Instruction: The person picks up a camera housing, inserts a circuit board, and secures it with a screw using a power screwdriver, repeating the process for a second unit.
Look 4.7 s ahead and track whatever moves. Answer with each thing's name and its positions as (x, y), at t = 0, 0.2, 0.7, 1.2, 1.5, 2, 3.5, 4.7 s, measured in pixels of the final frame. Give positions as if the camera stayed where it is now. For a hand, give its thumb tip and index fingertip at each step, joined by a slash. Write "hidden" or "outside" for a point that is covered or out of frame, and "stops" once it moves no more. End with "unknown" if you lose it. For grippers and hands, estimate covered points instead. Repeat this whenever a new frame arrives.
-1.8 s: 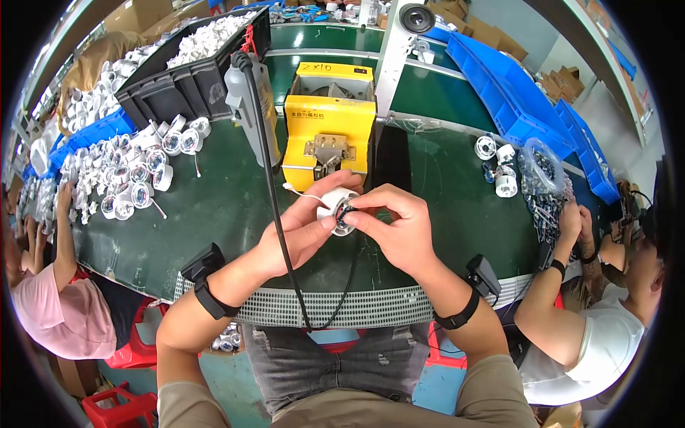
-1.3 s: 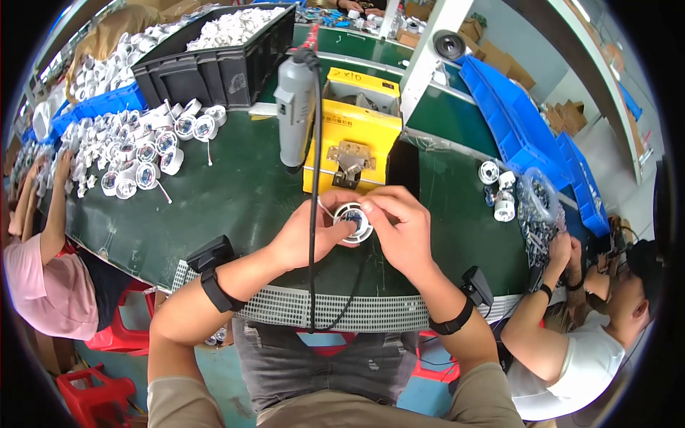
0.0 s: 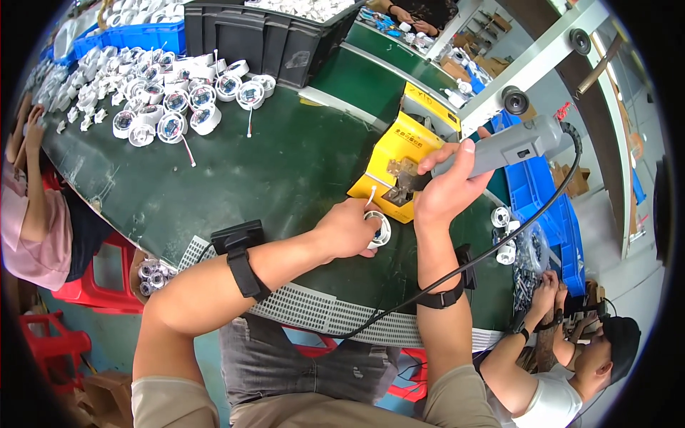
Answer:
gray power screwdriver: (495, 152) (497, 149) (497, 156) (476, 187) (475, 185) (484, 185) (414, 143) (414, 143)
right hand: (469, 141)/(476, 126) (471, 141)/(476, 125) (467, 147)/(470, 132) (447, 178)/(451, 158) (445, 177)/(449, 156) (445, 182)/(447, 162) (461, 200)/(464, 198) (410, 254)/(412, 259)

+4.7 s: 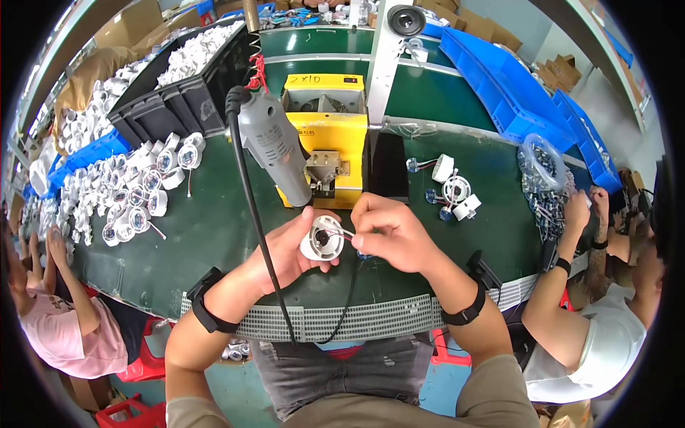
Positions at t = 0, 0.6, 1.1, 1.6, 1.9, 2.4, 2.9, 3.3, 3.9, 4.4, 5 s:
gray power screwdriver: (274, 148) (274, 148) (274, 148) (274, 148) (274, 148) (274, 148) (377, 101) (379, 99) (386, 108) (384, 141) (459, 62)
white camera housing with wired circuit board: (322, 238) (322, 228) (321, 225) (329, 234) (332, 235) (333, 239) (326, 229) (325, 227) stops
left hand: (306, 207)/(339, 219) (298, 205)/(326, 198) (302, 221)/(320, 183) (316, 230)/(334, 193) (311, 231)/(323, 189) (330, 238)/(338, 217) (325, 227)/(332, 216) (322, 222)/(330, 214) (318, 220)/(327, 210) stops
right hand: (354, 244)/(364, 246) (350, 228)/(353, 216) (347, 238)/(341, 224) (338, 245)/(345, 230) (334, 237)/(347, 201) (319, 202)/(336, 159) (348, 103)/(371, 78) (348, 105)/(361, 84) (347, 121)/(358, 99) (337, 157)/(343, 129) (437, 44)/(439, 31)

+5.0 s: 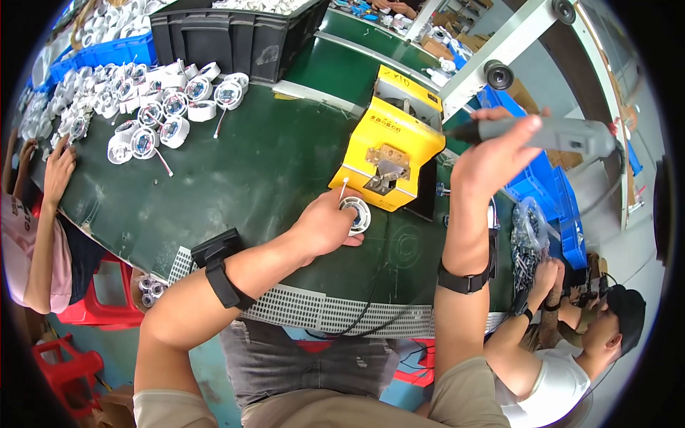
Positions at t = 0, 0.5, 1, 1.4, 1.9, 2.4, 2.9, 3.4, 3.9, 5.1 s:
gray power screwdriver: (535, 135) (483, 125) (472, 124) (460, 158) (449, 156) (371, 127) stops
white camera housing with wired circuit board: (354, 215) (354, 215) (354, 215) (353, 215) (352, 214) (274, 159) (225, 118) stops
white camera housing with wired circuit board: (475, 239) (475, 239) (475, 239) (475, 239) (475, 239) (475, 239) (425, 255) (367, 239) (374, 230) (367, 231)
left hand: (353, 209)/(359, 201) (354, 210)/(359, 204) (354, 210)/(359, 204) (353, 209)/(360, 204) (354, 209)/(359, 203) (280, 160)/(273, 130) (373, 285)/(392, 248) (354, 258)/(391, 224) (367, 259)/(389, 212) (366, 199)/(382, 206)
right hand: (535, 120)/(531, 106) (456, 118)/(454, 100) (452, 117)/(445, 103) (437, 158)/(425, 135) (423, 160)/(410, 138) (431, 205)/(459, 180) (427, 261)/(437, 256) (428, 196)/(398, 215) (407, 221)/(400, 215) (387, 239)/(399, 223)

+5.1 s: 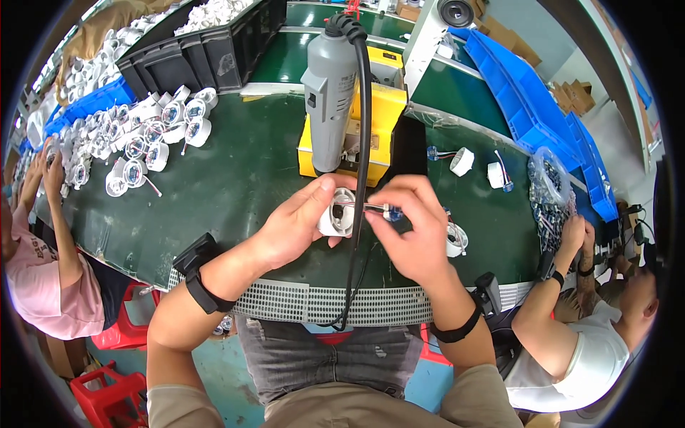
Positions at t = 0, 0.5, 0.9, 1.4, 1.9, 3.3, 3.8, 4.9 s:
gray power screwdriver: (329, 102) (329, 102) (329, 102) (329, 102) (342, 101) (438, 99) (420, 126) (318, 101)
white camera housing with wired circuit board: (338, 213) (344, 217) (351, 216) (357, 214) (341, 211) (344, 203) (342, 203) (216, 123)
left hand: (329, 179)/(359, 184) (339, 193)/(361, 179) (342, 196)/(364, 173) (357, 211)/(362, 167) (343, 204)/(352, 192) (340, 198)/(348, 191) (338, 196)/(348, 191) (233, 141)/(208, 110)
right hand: (366, 218)/(375, 199) (365, 223)/(354, 204) (360, 222)/(360, 206) (361, 217)/(373, 190) (311, 158)/(345, 108) (389, 95)/(399, 83) (372, 132)/(381, 109) (439, 243)/(460, 210)

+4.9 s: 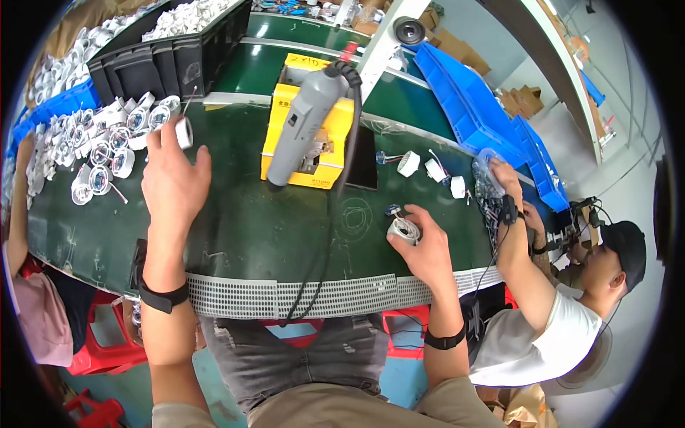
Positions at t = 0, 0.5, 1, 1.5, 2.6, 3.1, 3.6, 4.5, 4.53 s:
white camera housing with wired circuit board: (182, 133) (195, 110) stops
white camera housing with wired circuit board: (404, 232) (325, 222) (311, 222) (314, 216) (319, 223) (318, 216) (308, 198) (320, 209) (318, 211)
left hand: (200, 149)/(178, 118) (326, 256)/(330, 199) (308, 255)/(317, 203) (303, 198)/(321, 189) (317, 252)/(333, 199) (308, 207)/(323, 193) (293, 187)/(308, 170) (314, 217)/(318, 178) (316, 219)/(320, 182)
right hand: (392, 239)/(409, 208) (318, 245)/(332, 193) (341, 229)/(331, 217) (347, 210)/(348, 221) (341, 233)/(343, 242) (344, 210)/(345, 201) (346, 206)/(343, 186) (324, 212)/(328, 198) (324, 213)/(327, 198)

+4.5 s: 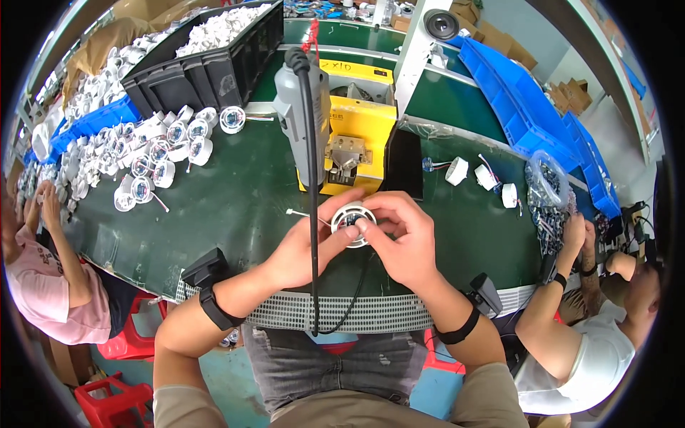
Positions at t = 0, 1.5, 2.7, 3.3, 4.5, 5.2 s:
gray power screwdriver: (304, 120) (394, 118) (389, 138) (278, 107) stops
white camera housing with wired circuit board: (353, 225) (337, 214) (331, 216) (203, 151) hidden hidden
white camera housing with wired circuit board: (510, 195) (510, 195) (510, 195) (500, 189) (339, 232) (336, 220)
left hand: (352, 232)/(359, 192) (335, 210)/(342, 201) (335, 210)/(339, 201) (210, 145)/(191, 135) (337, 256)/(347, 222) (341, 241)/(347, 198)
right hand: (361, 225)/(365, 210) (372, 122)/(388, 97) (346, 163)/(359, 136) (494, 194)/(510, 177) (400, 180)/(368, 221) (372, 235)/(375, 238)

